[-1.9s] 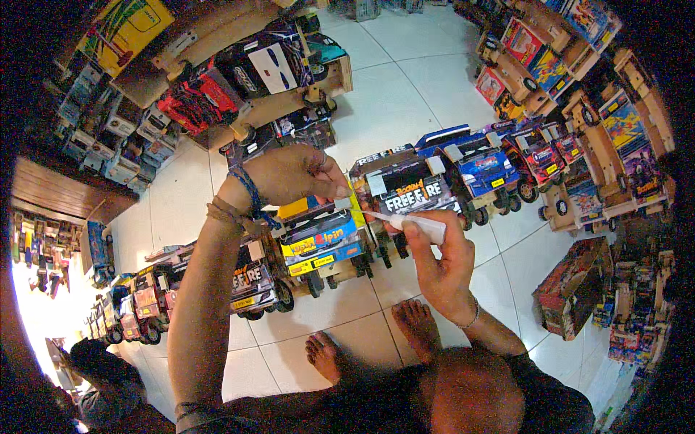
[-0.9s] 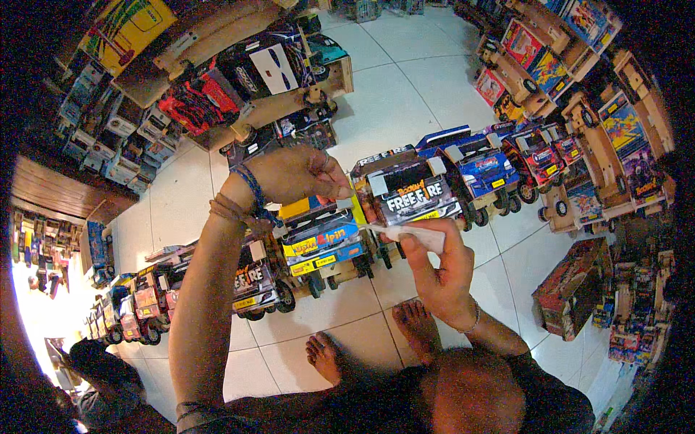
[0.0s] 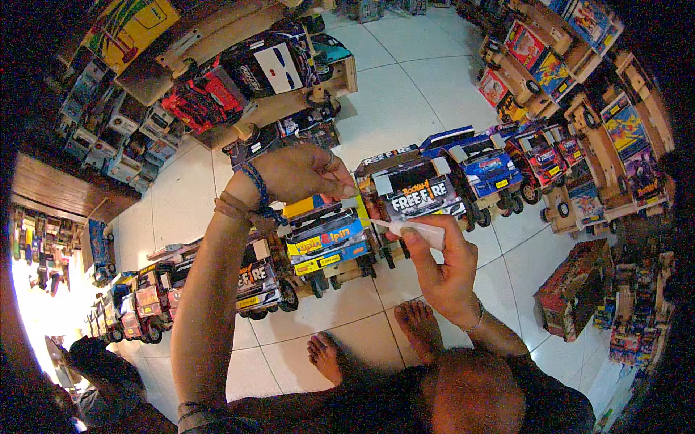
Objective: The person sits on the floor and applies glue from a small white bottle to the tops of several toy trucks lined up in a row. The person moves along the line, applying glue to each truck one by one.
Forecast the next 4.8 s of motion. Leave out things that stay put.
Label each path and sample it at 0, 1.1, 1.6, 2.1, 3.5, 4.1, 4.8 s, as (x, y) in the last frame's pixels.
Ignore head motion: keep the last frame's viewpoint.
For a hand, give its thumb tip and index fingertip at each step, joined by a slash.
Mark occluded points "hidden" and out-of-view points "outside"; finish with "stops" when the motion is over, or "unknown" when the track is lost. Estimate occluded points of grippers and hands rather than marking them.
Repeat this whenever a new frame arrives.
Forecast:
small white glue bottle: (422, 233) (599, 167) (420, 233) (389, 262) (377, 257) stops
left hand: (351, 194)/(350, 194) (118, 0)/outside (257, 171)/(261, 169) (280, 219)/(285, 214) (305, 211)/(297, 217) stops
right hand: (401, 239)/(411, 223) (585, 171)/(574, 148) (404, 232)/(417, 218) (370, 271)/(383, 247) (364, 261)/(371, 248) stops

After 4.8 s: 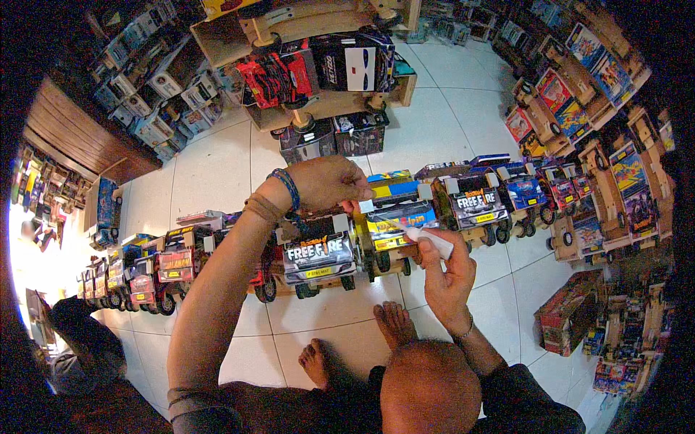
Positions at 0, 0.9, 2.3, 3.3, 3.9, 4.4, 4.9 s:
small white glue bottle: (432, 243) (437, 246) (446, 243) (414, 254) stops
left hand: (372, 198)/(355, 205) (375, 195)/(359, 202) (374, 196)/(357, 199) (352, 213)/(333, 213) (353, 216)/(336, 217) stops
right hand: (423, 244)/(425, 235) (426, 245)/(430, 237) (436, 241)/(439, 234) (402, 254)/(407, 243) stops

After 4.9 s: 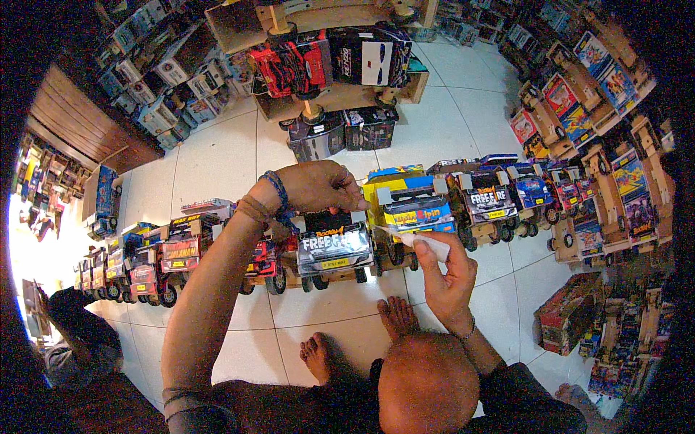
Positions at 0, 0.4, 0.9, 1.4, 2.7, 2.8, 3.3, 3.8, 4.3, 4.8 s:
small white glue bottle: (429, 246) (429, 246) (429, 247) (424, 250) (390, 258) (386, 254) (380, 251) stops
left hand: (369, 208)/(345, 211) (368, 209)/(354, 211) (370, 208)/(354, 209) (371, 211)/(352, 209) (307, 223)/(300, 212) stops
right hand: (420, 245)/(423, 237) (419, 245)/(423, 236) (419, 247)/(423, 237) (413, 251)/(417, 240) (375, 262)/(381, 244) (372, 259)/(378, 243) (366, 253)/(372, 241) stops

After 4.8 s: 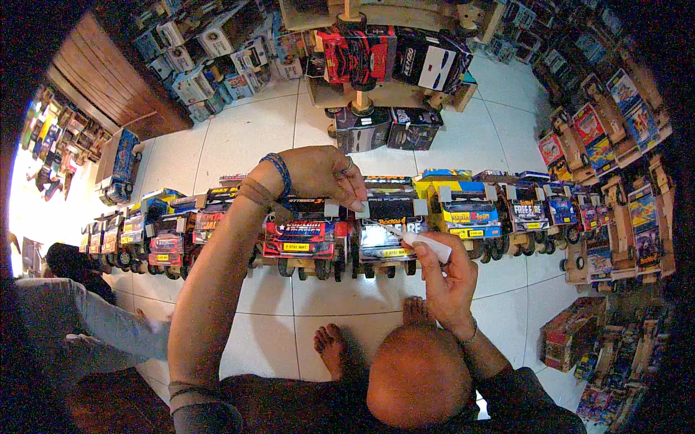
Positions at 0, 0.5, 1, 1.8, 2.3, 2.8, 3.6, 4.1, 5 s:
small white glue bottle: (430, 246) (437, 248) (435, 252) (442, 251) (418, 253) (406, 246) (407, 243) (405, 244) (434, 235)
left hand: (361, 212)/(357, 202) (358, 211)/(356, 200) (359, 211)/(355, 201) (357, 212)/(356, 200) (330, 202)/(333, 191) (332, 203)/(332, 198) (334, 207)/(333, 201) (332, 206)/(333, 199) (272, 203)/(279, 194)
right hand: (420, 247)/(423, 235) (425, 248)/(429, 236) (422, 255)/(427, 241) (428, 253)/(433, 240) (403, 257)/(413, 243) (394, 249)/(399, 241) (393, 245)/(399, 238) (396, 245)/(401, 237) (418, 237)/(424, 224)

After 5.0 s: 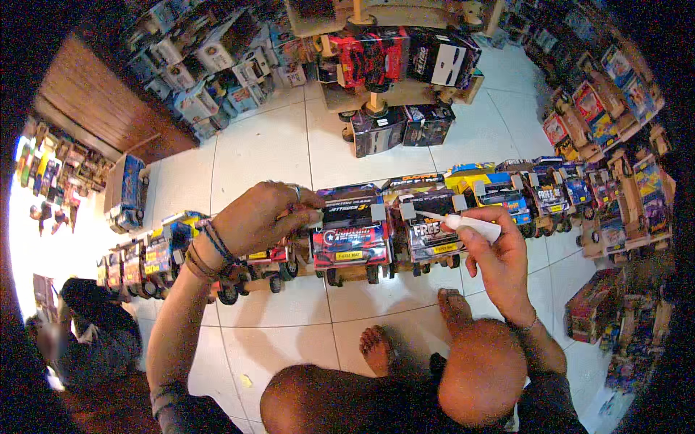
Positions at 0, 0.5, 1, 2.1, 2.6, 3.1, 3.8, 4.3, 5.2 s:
small white glue bottle: (477, 228) (453, 239) (441, 255) (442, 248) (441, 248) (448, 246) (391, 253) (389, 249) (390, 247)
right hand: (463, 232)/(466, 219) (436, 245)/(442, 228) (429, 259)/(433, 246) (430, 246)/(432, 239) (430, 247)/(433, 238) (438, 244)/(441, 237) (375, 257)/(385, 246) (373, 251)/(381, 243) (376, 246)/(382, 241)

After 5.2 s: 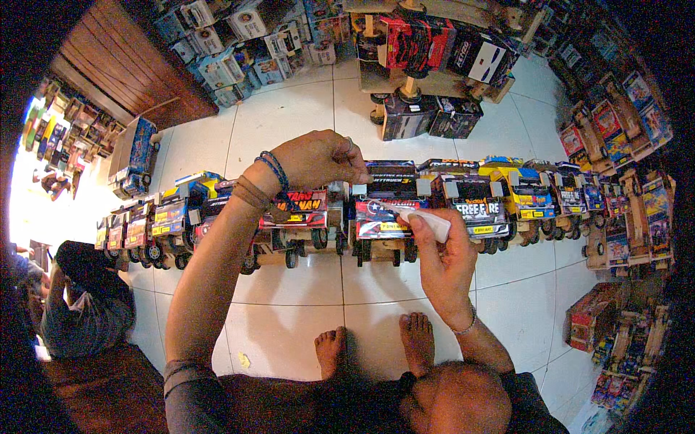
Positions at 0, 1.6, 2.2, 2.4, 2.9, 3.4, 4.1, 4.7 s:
small white glue bottle: (430, 224) (435, 231) (438, 226) (443, 225) (578, 163) (440, 238) (404, 231) (393, 220)
left hand: (366, 179)/(357, 179) (364, 185)/(356, 182) (366, 181)/(358, 179) (366, 182)/(357, 178) (341, 153)/(337, 150) (332, 174)/(329, 168) (327, 177)/(329, 166) (326, 178)/(329, 167)
right hand: (417, 222)/(421, 218) (422, 230)/(427, 224) (424, 225)/(429, 218) (428, 224)/(432, 218) (568, 154)/(557, 144) (434, 236)/(439, 216) (391, 225)/(395, 221) (380, 213)/(385, 210)

